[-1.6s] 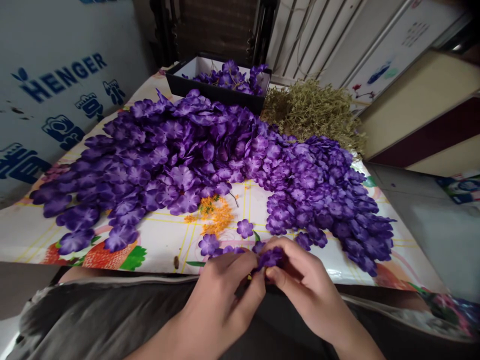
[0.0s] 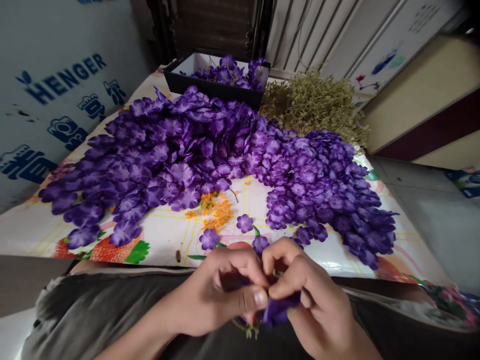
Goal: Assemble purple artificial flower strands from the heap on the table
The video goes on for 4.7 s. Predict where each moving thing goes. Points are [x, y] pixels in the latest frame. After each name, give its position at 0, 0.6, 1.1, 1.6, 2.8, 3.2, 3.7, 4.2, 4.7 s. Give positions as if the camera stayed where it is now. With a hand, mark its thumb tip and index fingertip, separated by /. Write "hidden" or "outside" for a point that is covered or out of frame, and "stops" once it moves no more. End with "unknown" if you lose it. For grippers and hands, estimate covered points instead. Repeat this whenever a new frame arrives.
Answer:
green stem sprig with purple flowers: [270, 308] [273, 283] [266, 273] [257, 288] [259, 285] [258, 310] [251, 318] [173, 293] hidden
small purple fabric blossom: [302, 236] [302, 236] [302, 236] [302, 236] [302, 236] [302, 236] [304, 232] [303, 223] [301, 227]
left hand: [274, 287]/[262, 298] [261, 254]/[278, 251] [255, 245]/[271, 236] [262, 262]/[270, 238] [246, 246]/[255, 243] [247, 246]/[257, 265] [261, 261]/[269, 288] [216, 198]/[215, 222] [209, 150]/[203, 145]
right hand: [272, 284]/[277, 296] [293, 231]/[297, 241] [262, 279]/[257, 252] [277, 244]/[274, 249] [256, 242]/[260, 252] [261, 257]/[262, 258] [308, 234]/[303, 231] [301, 225]/[295, 211] [297, 228]/[298, 226]

